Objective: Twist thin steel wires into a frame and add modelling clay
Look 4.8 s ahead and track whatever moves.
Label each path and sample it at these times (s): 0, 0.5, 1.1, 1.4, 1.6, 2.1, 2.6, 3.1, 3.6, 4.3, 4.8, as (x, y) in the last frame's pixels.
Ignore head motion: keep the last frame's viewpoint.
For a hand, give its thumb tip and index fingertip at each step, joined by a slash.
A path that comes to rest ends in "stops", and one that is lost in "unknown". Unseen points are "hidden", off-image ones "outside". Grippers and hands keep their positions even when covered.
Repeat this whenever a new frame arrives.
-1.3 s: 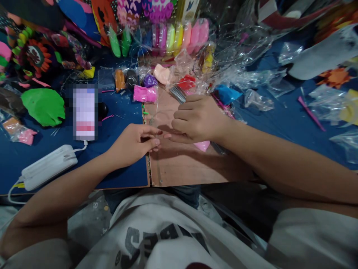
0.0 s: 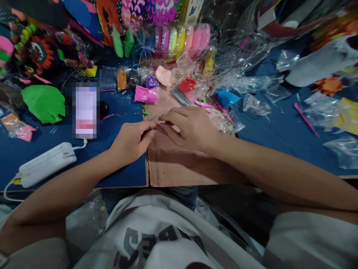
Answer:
thin steel wire: (158, 125) (160, 128) (161, 125) (159, 126) (157, 129) (161, 126) (161, 129) (160, 131) stops
left hand: (153, 132)/(158, 132) (156, 136)/(158, 138) (159, 137)/(160, 134) (156, 134)/(159, 134) (156, 133)/(157, 137) (153, 131)/(159, 128) (153, 133)/(157, 131) (155, 138)/(157, 140) (152, 142)/(157, 145) (151, 140)/(154, 144) (152, 139)/(156, 143)
right hand: (162, 123)/(158, 122) (164, 126)/(157, 118) (165, 126)/(159, 125) (162, 131)/(153, 118) (162, 132)/(154, 127) (164, 125)/(162, 128) (165, 127)/(165, 132) (164, 130)/(164, 136) (164, 133)/(165, 139) stops

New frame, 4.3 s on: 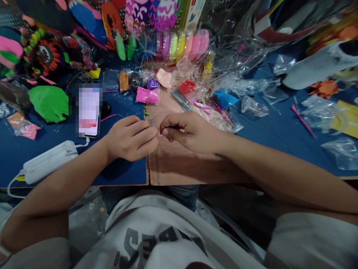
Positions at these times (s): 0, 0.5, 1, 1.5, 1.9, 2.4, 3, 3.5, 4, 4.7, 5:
thin steel wire: (160, 132) (159, 131) (160, 133) (161, 126) (161, 122) (163, 128) (162, 129) (164, 134) stops
left hand: (151, 139)/(155, 142) (153, 138)/(157, 142) (155, 137)/(159, 138) (166, 127)/(156, 134) (154, 127)/(159, 121) (157, 131)/(161, 130) (156, 131)/(161, 130) (158, 137)/(162, 135) (157, 139)/(162, 138) (155, 142)/(159, 144) (156, 140)/(157, 142)
right hand: (163, 132)/(164, 138) (164, 132)/(164, 137) (167, 133)/(161, 136) (165, 127)/(160, 127) (171, 124)/(166, 126) (170, 128)/(164, 129) (170, 129)/(162, 131) (170, 132)/(167, 135) (171, 134)/(164, 139) (169, 136)/(165, 141) (165, 136)/(163, 139)

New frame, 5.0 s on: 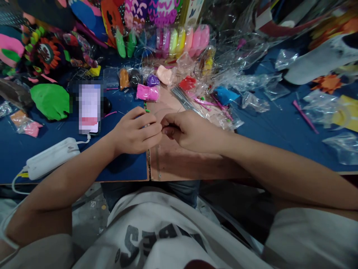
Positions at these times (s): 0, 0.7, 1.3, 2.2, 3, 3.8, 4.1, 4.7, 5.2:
thin steel wire: (162, 129) (161, 119) (162, 124) (160, 126) (159, 124) (164, 113) (161, 108) (163, 105) (160, 108)
left hand: (156, 136)/(157, 138) (159, 119)/(157, 117) (158, 128)/(158, 126) (155, 132)/(158, 130) (151, 128)/(154, 129) (138, 107)/(132, 110) (131, 102)/(126, 105) (131, 91)/(122, 105) (126, 93)/(118, 99)
right hand: (165, 132)/(163, 135) (167, 121)/(163, 122) (167, 125)/(165, 128) (163, 126)/(158, 128) (165, 128)/(156, 125) (186, 74)/(187, 100) (186, 75)/(201, 98) (189, 72)/(200, 96) (186, 80)/(195, 103)

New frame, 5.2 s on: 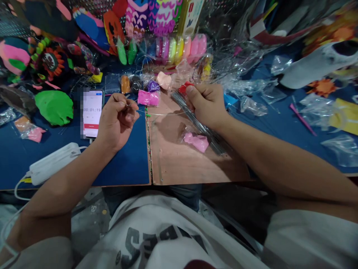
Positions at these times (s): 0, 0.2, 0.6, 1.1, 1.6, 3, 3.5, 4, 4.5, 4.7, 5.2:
thin steel wire: (161, 114) (161, 112) (161, 114) (158, 136) (164, 155) (174, 159) (171, 157) (175, 158) (176, 155) (183, 151) (181, 152)
left hand: (129, 100)/(121, 106) (125, 91)/(117, 104) (118, 90)/(114, 100) (119, 95)/(115, 98) (151, 124)/(146, 121) (166, 133)/(159, 131) (161, 132)/(156, 134) (156, 137)/(153, 138) (155, 132)/(153, 135) (159, 127)/(153, 131) (164, 128)/(156, 131)
right hand: (187, 87)/(196, 108) (189, 86)/(196, 108) (184, 91)/(186, 113) (175, 103)/(172, 116) (159, 135)/(166, 141) (157, 131)/(162, 141) (157, 137)/(167, 143) (157, 144)/(166, 145) (159, 139)/(164, 142) (161, 134)/(162, 139) (165, 133)/(165, 140)

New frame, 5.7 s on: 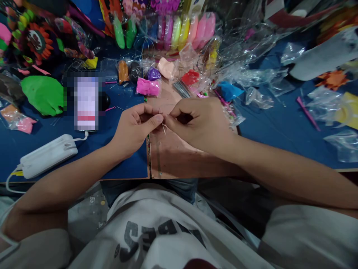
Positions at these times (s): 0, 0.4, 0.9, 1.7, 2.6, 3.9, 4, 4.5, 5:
thin steel wire: (176, 143) (167, 149) (159, 152) (145, 153) (139, 161) (141, 158) (138, 159) (141, 157) (144, 155)
left hand: (170, 116)/(159, 116) (162, 120)/(159, 120) (157, 121)/(151, 126) (158, 126)/(157, 132) (172, 148)/(158, 145) (164, 131)/(160, 131) (166, 133)/(159, 133) (164, 128)/(159, 130) (161, 130)/(159, 131)
right hand: (164, 118)/(177, 129) (159, 125)/(166, 128) (160, 132)/(163, 135) (159, 125)/(161, 129) (167, 133)/(161, 139) (165, 128)/(166, 128) (166, 128)/(166, 131) (165, 127)/(163, 121) (164, 126)/(161, 124)

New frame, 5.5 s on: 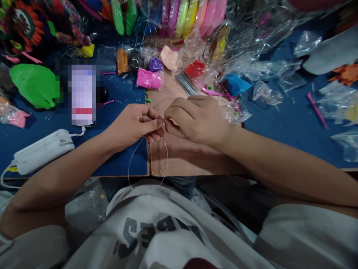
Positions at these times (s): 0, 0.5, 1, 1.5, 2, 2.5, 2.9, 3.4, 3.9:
thin steel wire: (149, 157) (162, 166) (149, 150) (150, 153) (156, 159) (154, 161) (150, 154) (146, 153) (149, 150)
left hand: (172, 124)/(160, 125) (169, 124)/(159, 122) (166, 120)/(158, 123) (163, 128)/(158, 130) (162, 130)/(158, 131) (162, 130)/(158, 131) (161, 128)/(158, 129) (164, 130)/(162, 131) (164, 126)/(161, 128)
right hand: (164, 119)/(166, 121) (164, 119)/(162, 121) (166, 113)/(162, 110) (164, 118)/(167, 120) (164, 120)/(171, 126) (165, 123)/(168, 129) (163, 117)/(160, 119) (163, 128)/(169, 125) (161, 121)/(165, 119)

